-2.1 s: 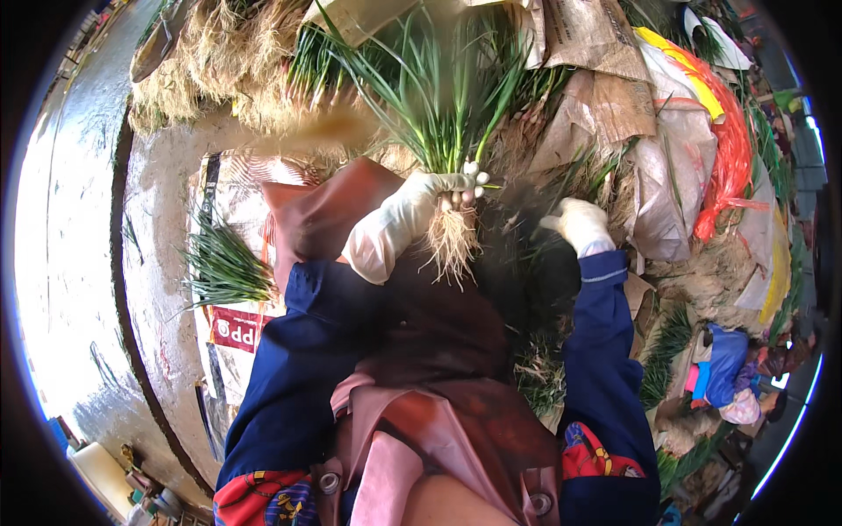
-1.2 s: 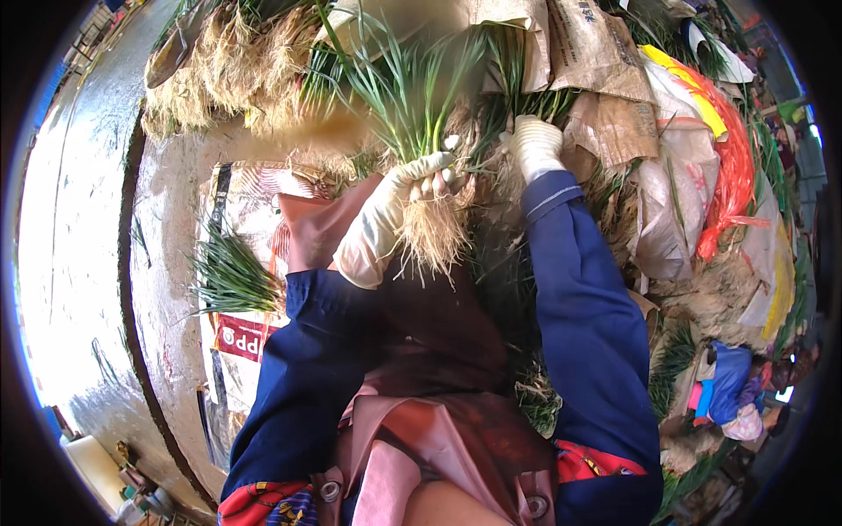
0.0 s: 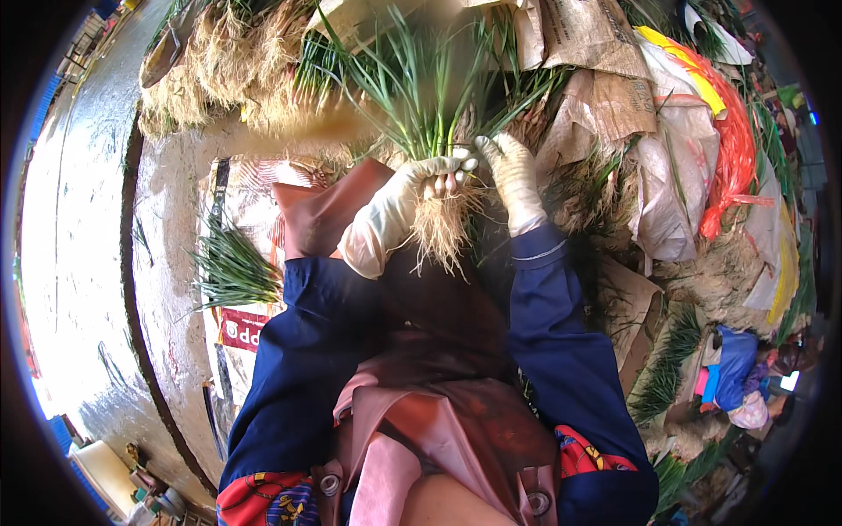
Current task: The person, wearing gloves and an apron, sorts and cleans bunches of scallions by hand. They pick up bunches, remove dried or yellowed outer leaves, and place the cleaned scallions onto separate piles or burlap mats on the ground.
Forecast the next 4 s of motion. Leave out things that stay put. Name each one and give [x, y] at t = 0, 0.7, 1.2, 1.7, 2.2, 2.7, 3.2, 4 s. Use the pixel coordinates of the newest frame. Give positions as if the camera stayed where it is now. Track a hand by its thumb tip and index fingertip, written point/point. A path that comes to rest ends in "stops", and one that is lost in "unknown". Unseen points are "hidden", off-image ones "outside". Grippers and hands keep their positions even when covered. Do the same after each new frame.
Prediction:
large bunch of scallions: [432, 138] [387, 123] [397, 125] [437, 134] [439, 130] [418, 124] [432, 130] [400, 130]
left hand: [453, 160]/[467, 155] [398, 139]/[417, 123] [407, 153]/[436, 134] [457, 163]/[473, 163] [454, 154]/[471, 144] [439, 147]/[453, 144] [457, 155]/[470, 147] [415, 157]/[432, 152]
right hand: [478, 140]/[480, 142] [452, 173]/[456, 162] [507, 134]/[522, 140] [489, 139]/[482, 136] [506, 181]/[514, 182] [494, 106]/[505, 112] [478, 115]/[465, 119] [485, 141]/[502, 147]

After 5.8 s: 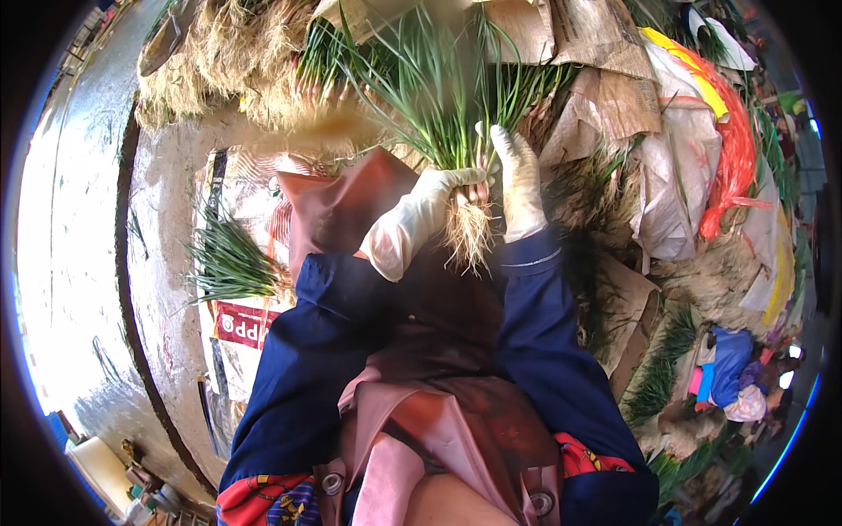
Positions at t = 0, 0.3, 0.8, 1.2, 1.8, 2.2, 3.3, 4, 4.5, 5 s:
large bunch of scallions: [457, 142] [458, 141] [458, 133] [454, 144] [479, 153] [531, 174] [495, 241] [496, 243] [476, 259] [464, 247]
left hand: [480, 174]/[487, 175] [481, 173]/[487, 175] [480, 166]/[489, 165] [481, 167]/[496, 173] [516, 183]/[519, 186] [591, 206]/[593, 190] [487, 294]/[493, 273] [415, 237]/[417, 221] [397, 228]/[396, 231] [364, 195]/[365, 199]
right hand: [497, 131]/[490, 135] [520, 124]/[521, 132] [496, 150]/[488, 138] [541, 166]/[554, 163] [515, 150]/[516, 138] [614, 218]/[603, 180] [576, 184]/[578, 164] [759, 254]/[776, 241] [577, 208]/[581, 200] [758, 228]/[753, 205]

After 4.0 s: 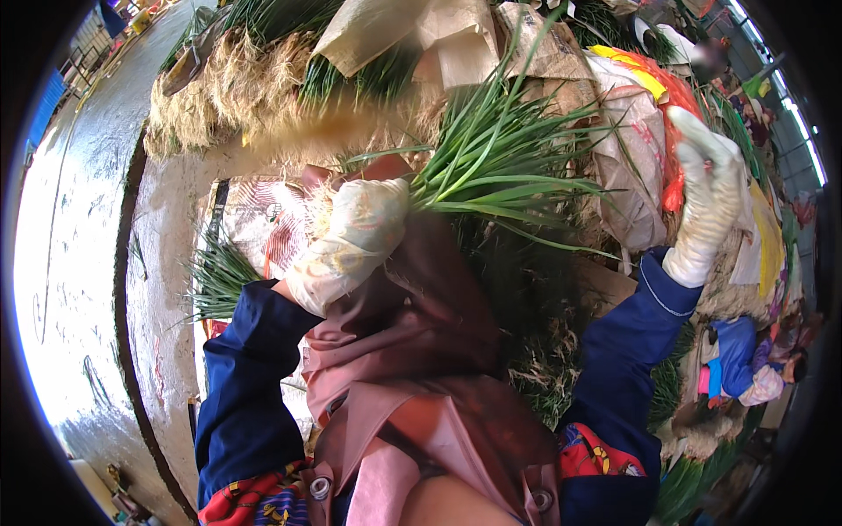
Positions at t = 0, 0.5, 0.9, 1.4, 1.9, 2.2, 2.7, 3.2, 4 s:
large bunch of scallions: [447, 181] [429, 187] [421, 177] [373, 214] [360, 197] [370, 194] [203, 205] [241, 290] [222, 247]
beige woven sack with black print: [542, 55] [542, 55] [542, 55] [542, 55] [542, 55] [542, 55] [542, 55] [542, 55] [511, 34]
left hand: [392, 214]/[393, 199] [376, 200]/[375, 203] [351, 175]/[351, 178] [336, 191]/[335, 190] [321, 184]/[318, 189] [332, 179]/[329, 180] [225, 214]/[223, 212] [267, 291]/[272, 283] [270, 200]/[253, 180]
right hand: [679, 143]/[690, 124] [515, 160]/[515, 151] [694, 150]/[684, 134] [382, 157]/[389, 145] [400, 142]/[405, 149] [392, 159]/[407, 147] [579, 259]/[583, 265] [557, 306]/[552, 312] [496, 61]/[527, 52]

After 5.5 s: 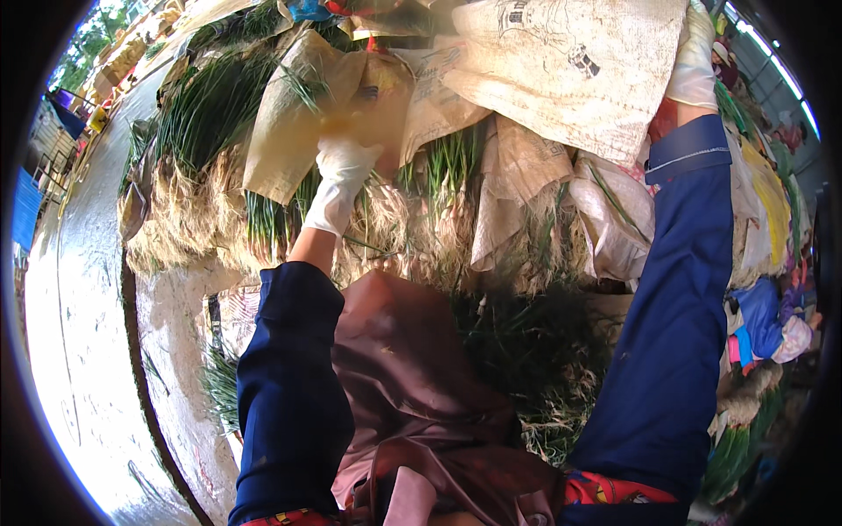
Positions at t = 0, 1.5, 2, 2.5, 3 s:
beige woven sack with black print: [572, 63] [175, 493] [300, 499] hidden hidden
brown woven sack with blue print: [520, 158] [520, 158] [520, 158] [517, 122] [526, 88]
left hand: [389, 151]/[368, 112] [172, 471]/[153, 467] [318, 504]/[297, 510] [299, 255]/[279, 205] [394, 141]/[396, 143]

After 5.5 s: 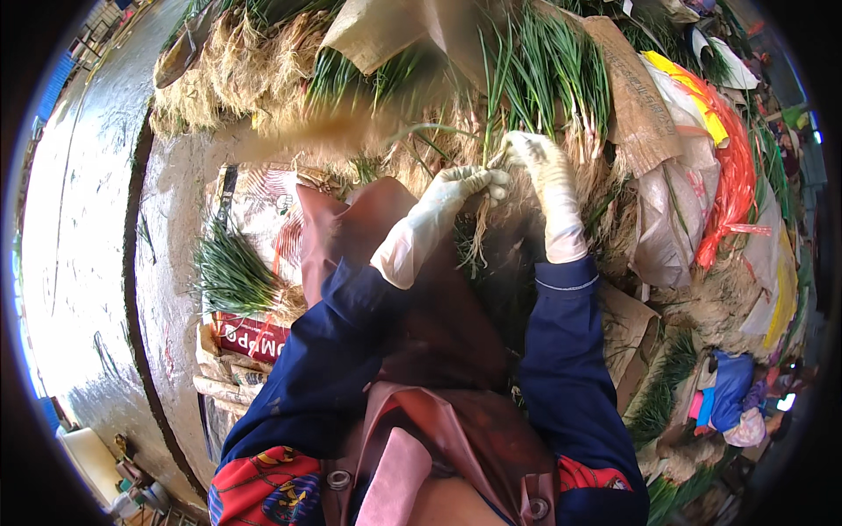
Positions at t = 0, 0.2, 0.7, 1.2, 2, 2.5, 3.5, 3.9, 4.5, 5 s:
small bunch of scallions: [487, 164] [488, 197] [503, 255] [489, 257] [475, 208] [415, 161] [460, 188] [418, 193] [465, 181] [472, 186]
left hand: [488, 175]/[500, 178] [495, 206]/[506, 209] [498, 270]/[516, 280] [478, 271]/[503, 273] [490, 222]/[501, 231] [431, 166]/[458, 162] [486, 212]/[489, 215] [425, 207]/[445, 201] [489, 195]/[497, 197] [484, 205]/[488, 200]
right hand: [517, 140]/[524, 137] [493, 170]/[488, 175] [541, 277]/[557, 262] [507, 215]/[498, 228] [496, 200]/[507, 204] [502, 149]/[516, 160] [496, 174]/[483, 170] [510, 243]/[515, 240] [491, 212]/[501, 210] [497, 203]/[491, 191]

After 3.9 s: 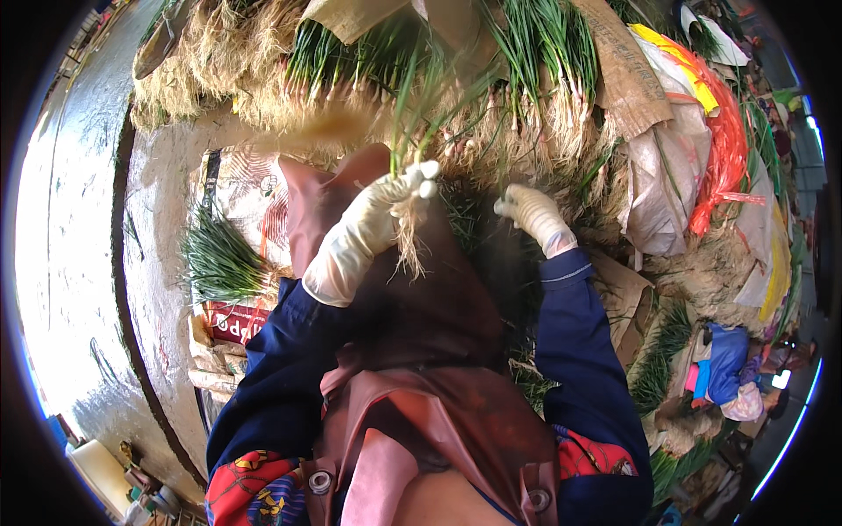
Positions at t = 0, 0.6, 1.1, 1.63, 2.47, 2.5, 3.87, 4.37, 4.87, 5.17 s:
small bunch of scallions: [405, 158] [453, 147] [460, 153] [457, 153] [414, 164] [416, 162] [442, 151] [454, 160] stops
left hand: [413, 172]/[433, 165] [479, 161]/[487, 163] [474, 170]/[477, 167] [469, 177]/[477, 168] [433, 181]/[449, 170] [432, 180]/[446, 169] [461, 169]/[465, 159] [482, 179]/[478, 170] [473, 178]/[473, 172] [467, 170]/[472, 166]
right hand: [501, 211]/[507, 209] [481, 178]/[492, 175] [488, 170]/[480, 158] [488, 136]/[471, 146] [490, 269]/[496, 261] [485, 291]/[492, 276] [497, 150]/[491, 151] [484, 161]/[487, 165] [535, 159]/[530, 161] [491, 138]/[483, 141]

